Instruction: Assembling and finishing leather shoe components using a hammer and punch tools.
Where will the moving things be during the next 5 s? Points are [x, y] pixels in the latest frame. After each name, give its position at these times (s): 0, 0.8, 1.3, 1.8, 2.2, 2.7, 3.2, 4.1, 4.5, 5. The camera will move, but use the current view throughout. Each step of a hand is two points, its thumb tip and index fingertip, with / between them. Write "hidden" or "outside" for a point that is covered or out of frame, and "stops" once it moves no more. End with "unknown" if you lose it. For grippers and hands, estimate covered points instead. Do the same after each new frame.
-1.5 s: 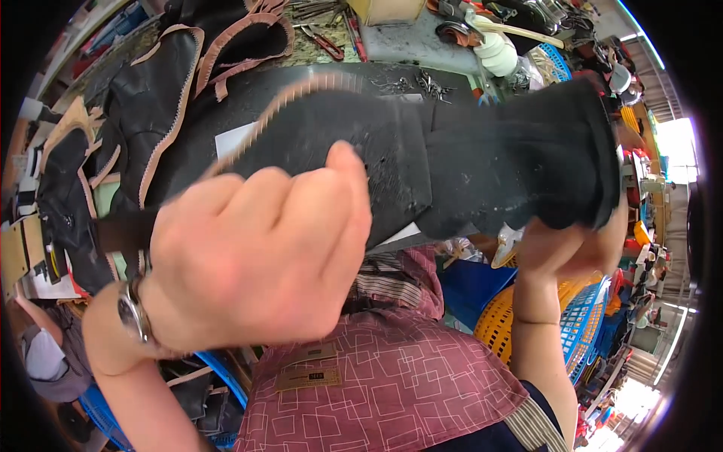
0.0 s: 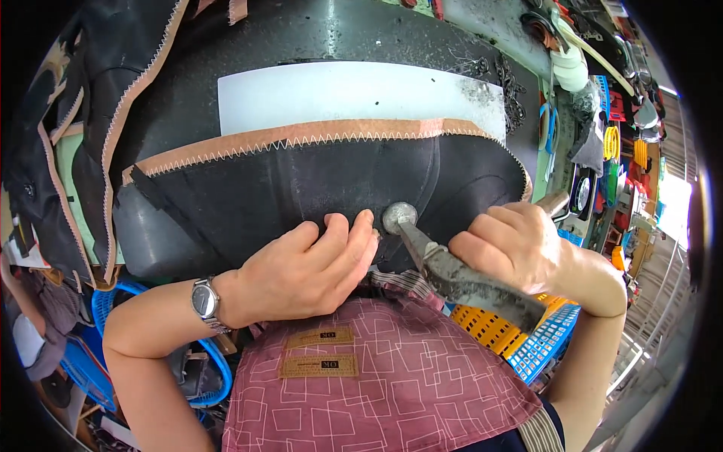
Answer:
black leather boot upper with tan trim: [339, 186] [347, 183] [346, 180] [337, 172] [332, 174] [329, 180] [321, 179] [323, 182] [251, 228] hidden
cobbler's hammer with wooden handle: [458, 275] [444, 284] [458, 243] [421, 200] [462, 252] [435, 264] [407, 292] [425, 242] [586, 159] [545, 171]
left hand: [346, 259]/[363, 234] [343, 254]/[364, 225] [342, 247]/[367, 228] [332, 244]/[352, 227] [321, 238]/[357, 223] [322, 249]/[337, 236] [324, 252]/[332, 232] [326, 244]/[329, 238] [293, 192]/[310, 169] unknown
right hand: [471, 263]/[460, 242] [464, 259]/[467, 254] [448, 255]/[454, 238] [417, 242]/[437, 215] [437, 269]/[438, 251] [432, 272]/[435, 252] [437, 268]/[437, 269] [405, 257]/[416, 234] [568, 174]/[569, 163] [537, 183]/[548, 168]

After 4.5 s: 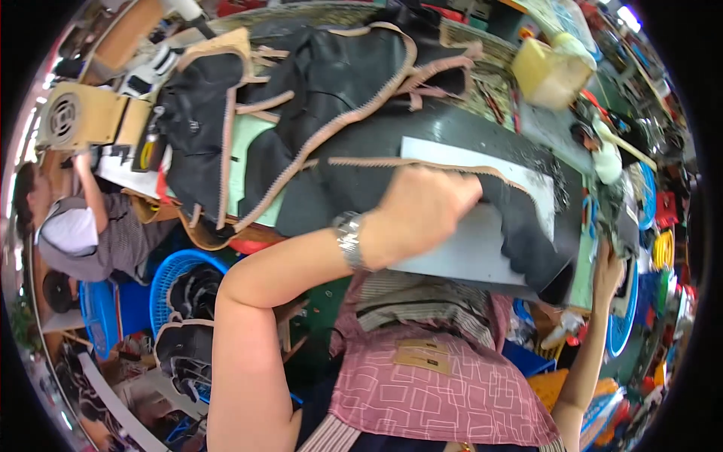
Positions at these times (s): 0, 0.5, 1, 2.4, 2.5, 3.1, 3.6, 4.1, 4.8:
black leather boot upper with tan trim: [435, 190] [218, 86] [234, 100] stops
black leather boot upper with tan trim and strap: [316, 102] [316, 102] [512, 188] [428, 232] [428, 231] [441, 245] stops
cobbler's hammer with wooden handle: [616, 232] [591, 259] [602, 258] [508, 233] [505, 235] [516, 253] [515, 248] [513, 258] [534, 279]
left hand: [443, 197]/[452, 190] [263, 100]/[250, 68] [448, 228]/[464, 213] [457, 271]/[472, 253] [457, 269]/[473, 253] [456, 264]/[467, 248] [458, 133]/[448, 131] [467, 209]/[463, 211] [470, 232]/[475, 223]
right hand: [602, 246]/[604, 240] [584, 270]/[593, 256] [597, 256]/[601, 254] [518, 233]/[518, 218] [516, 234]/[517, 217] [521, 269]/[524, 250] [519, 260]/[514, 257] [517, 264]/[523, 251] [535, 269]/[534, 262]

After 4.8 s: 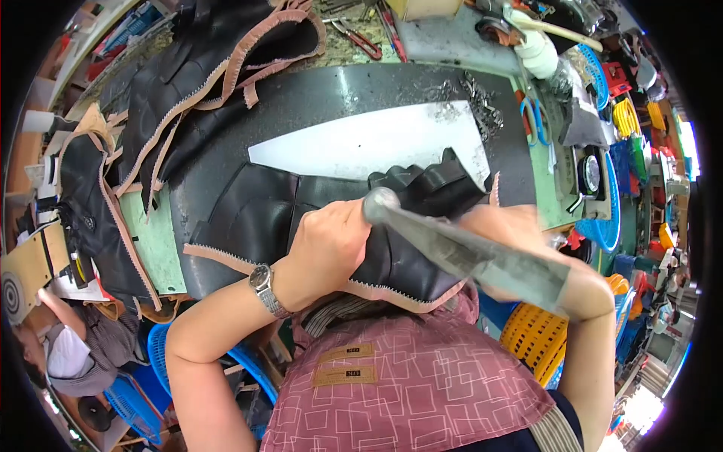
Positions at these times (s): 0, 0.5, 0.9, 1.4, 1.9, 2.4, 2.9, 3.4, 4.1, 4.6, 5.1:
cobbler's hammer with wooden handle: [469, 254] [447, 217] [465, 215] [442, 217] [451, 208] [431, 221] [562, 172] [553, 254] stops
thin metal hole punch: [337, 190] [337, 187] [356, 210] [314, 192] [338, 206] [316, 196] [284, 169] [300, 108] [309, 116] stops
small metal buckle: hidden hidden hidden hidden hidden hidden hidden hidden [491, 117] [464, 209] [449, 280]
left hand: [368, 220]/[367, 210] [350, 191]/[348, 193] [361, 212]/[355, 204] [324, 190]/[324, 192] [348, 209]/[340, 204] [327, 197]/[323, 200] [297, 162]/[296, 167] [292, 108]/[291, 99] [412, 182]/[416, 166] [452, 217]/[448, 212] [439, 275]/[448, 261]
right hand: [462, 251]/[458, 243] [442, 238]/[448, 218] [452, 243]/[445, 231] [434, 241]/[433, 221] [444, 239]/[438, 225] [430, 244]/[427, 233] [528, 193]/[528, 180] [512, 140]/[516, 134] [488, 129]/[492, 103] [457, 224]/[461, 206] [458, 286]/[462, 285]

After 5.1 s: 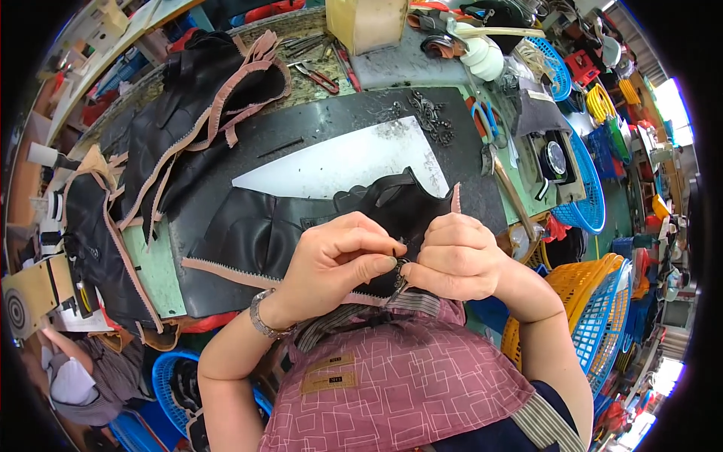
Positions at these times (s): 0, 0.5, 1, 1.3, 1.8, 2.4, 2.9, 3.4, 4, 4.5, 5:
small metal buckle: [401, 266] [398, 265] [386, 293] [385, 287] [378, 254] [348, 250] [348, 251] hidden hidden hidden hidden
left hand: [390, 262]/[398, 250] [386, 299]/[389, 252] [378, 299]/[377, 282] [381, 294]/[373, 290] [285, 195]/[275, 203] [261, 176]/[251, 194] [243, 173]/[238, 206] [237, 171]/[241, 216] [265, 198]/[297, 244] [288, 210]/[310, 246] [322, 228]/[325, 262]
right hand: [414, 273]/[410, 266] [415, 277]/[410, 268] [401, 288]/[402, 278] [398, 290]/[399, 283] [379, 259]/[367, 235] [355, 251]/[352, 233] [353, 254]/[351, 238] unknown

